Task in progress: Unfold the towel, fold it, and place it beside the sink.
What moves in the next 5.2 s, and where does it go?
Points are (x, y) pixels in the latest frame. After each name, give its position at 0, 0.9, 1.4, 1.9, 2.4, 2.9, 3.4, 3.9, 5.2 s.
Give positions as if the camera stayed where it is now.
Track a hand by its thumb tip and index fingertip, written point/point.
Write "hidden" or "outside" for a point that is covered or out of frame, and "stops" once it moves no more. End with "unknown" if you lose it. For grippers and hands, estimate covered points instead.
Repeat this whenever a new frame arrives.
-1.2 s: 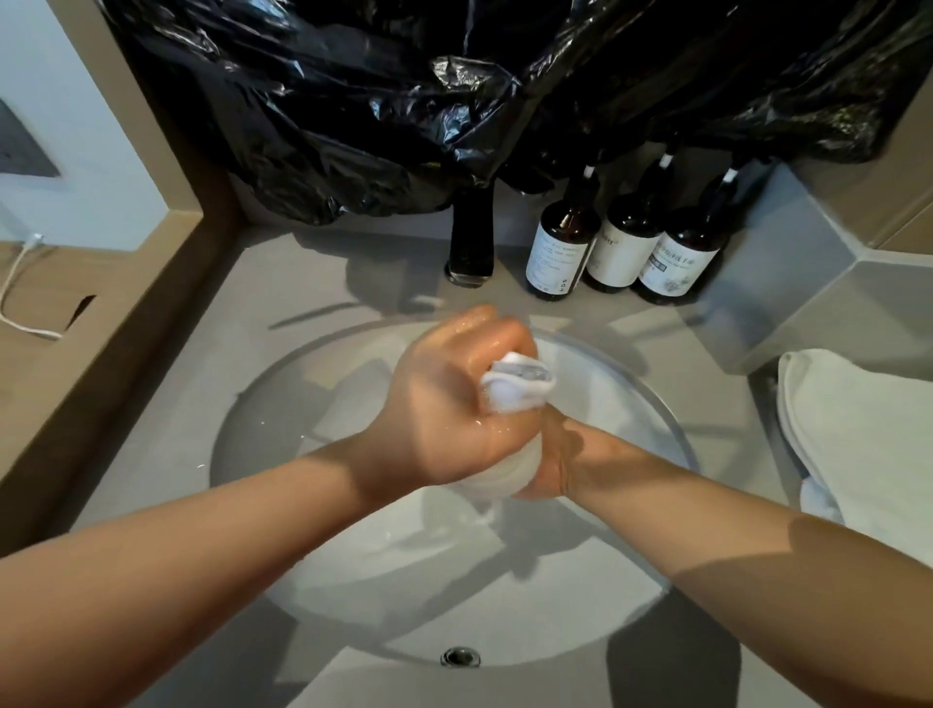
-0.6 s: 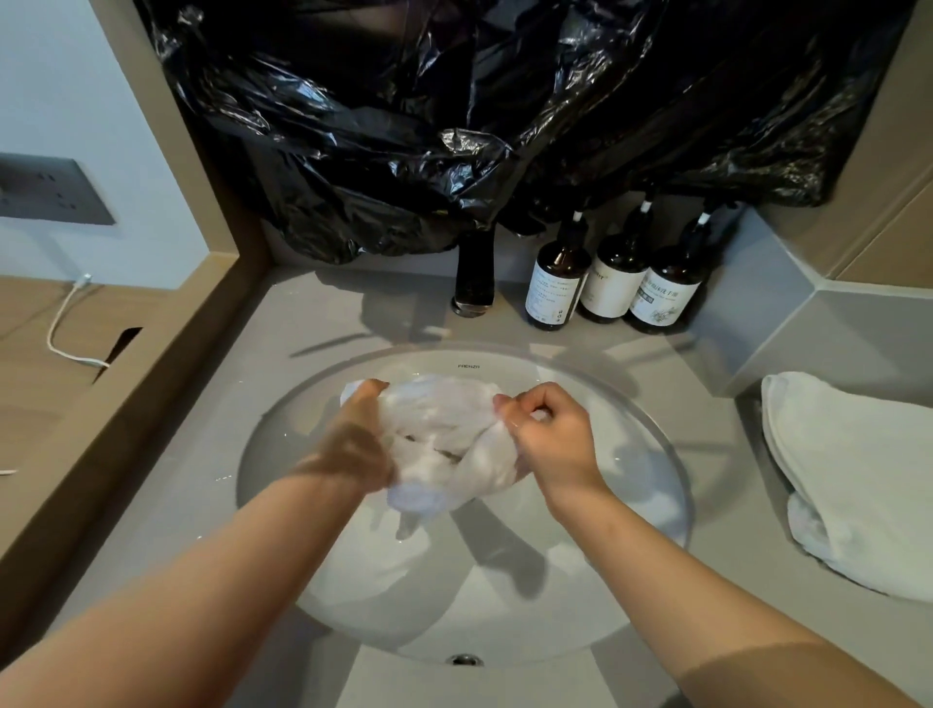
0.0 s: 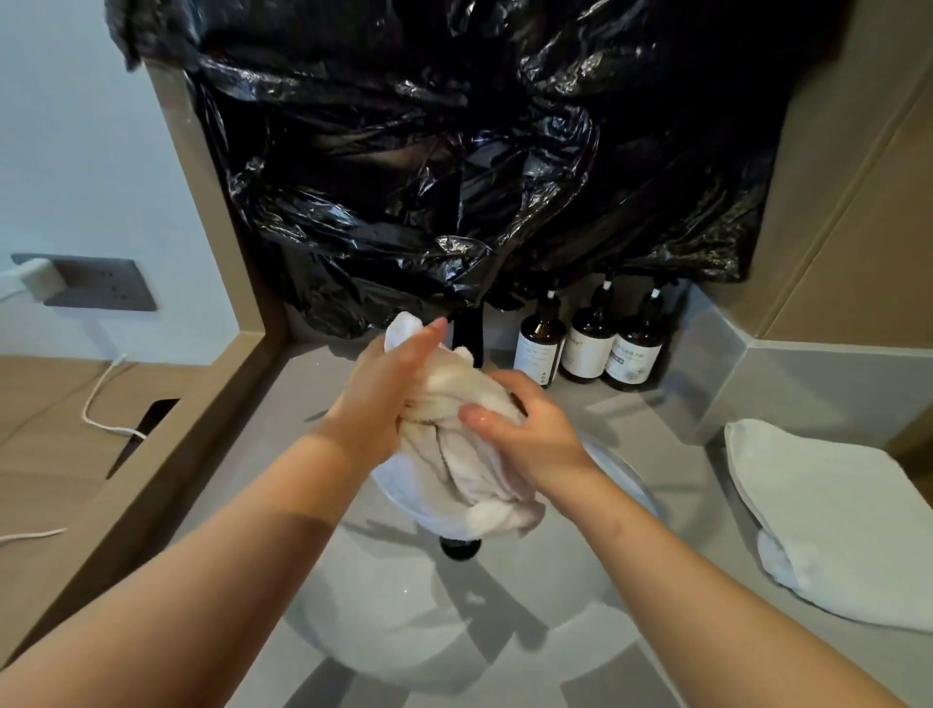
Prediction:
damp white towel: (449, 445) (477, 431) (462, 403) (449, 416) (480, 427) (481, 472) (473, 471) (479, 479) (473, 461)
left hand: (453, 319)/(452, 343) (468, 360)/(489, 373) (455, 268)/(477, 271) (427, 247)/(464, 258) (419, 281)/(418, 273) (336, 303)/(321, 313) (267, 314)/(266, 330) (339, 355)/(343, 334) (516, 322)/(531, 289)
right hand: (459, 402)/(473, 380) (564, 331)/(555, 346) (520, 336)/(527, 407) (531, 359)/(484, 457) (545, 323)/(564, 298) (593, 328)/(607, 332) (644, 301)/(654, 314) (629, 396)/(633, 357) (528, 398)/(494, 310)

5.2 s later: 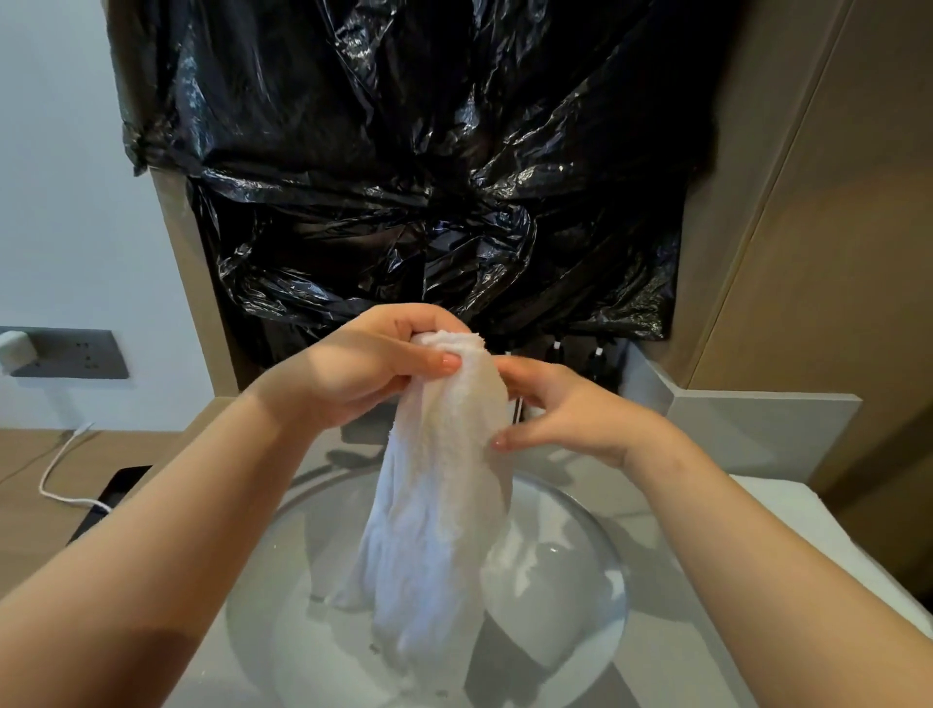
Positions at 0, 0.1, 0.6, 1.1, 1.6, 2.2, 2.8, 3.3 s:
damp white towel: (437, 504) (449, 504) (535, 447) (679, 422) outside (766, 689) (723, 701) (823, 615)
left hand: (469, 384)/(480, 357) (457, 354)/(478, 339) (500, 274)/(510, 262) (627, 197)/(651, 186) (810, 147)/(857, 128) (739, 508)/(754, 502) (702, 644)/(625, 557) (788, 544)/(736, 508)
right hand: (484, 447)/(453, 373) (492, 440)/(478, 383) (634, 358)/(647, 308) (878, 247)/(899, 218) outside (932, 677)/outside outside (922, 579)/outside

